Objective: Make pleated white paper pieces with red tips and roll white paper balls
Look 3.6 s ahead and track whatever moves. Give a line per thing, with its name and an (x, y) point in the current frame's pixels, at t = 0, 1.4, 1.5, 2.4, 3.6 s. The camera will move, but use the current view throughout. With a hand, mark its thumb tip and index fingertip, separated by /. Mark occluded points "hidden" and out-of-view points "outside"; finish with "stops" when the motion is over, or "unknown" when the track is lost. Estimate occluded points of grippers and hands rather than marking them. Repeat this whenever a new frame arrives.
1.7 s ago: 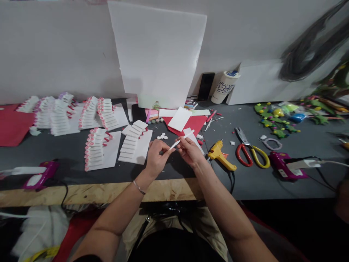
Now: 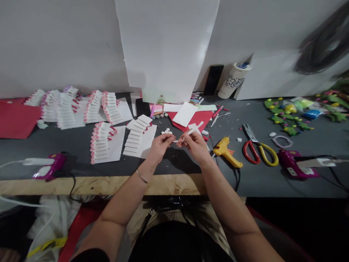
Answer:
left hand: (176, 138)/(174, 139) (182, 145)/(177, 143) (181, 144)/(177, 143) (182, 143)/(179, 143) (186, 146)/(181, 146)

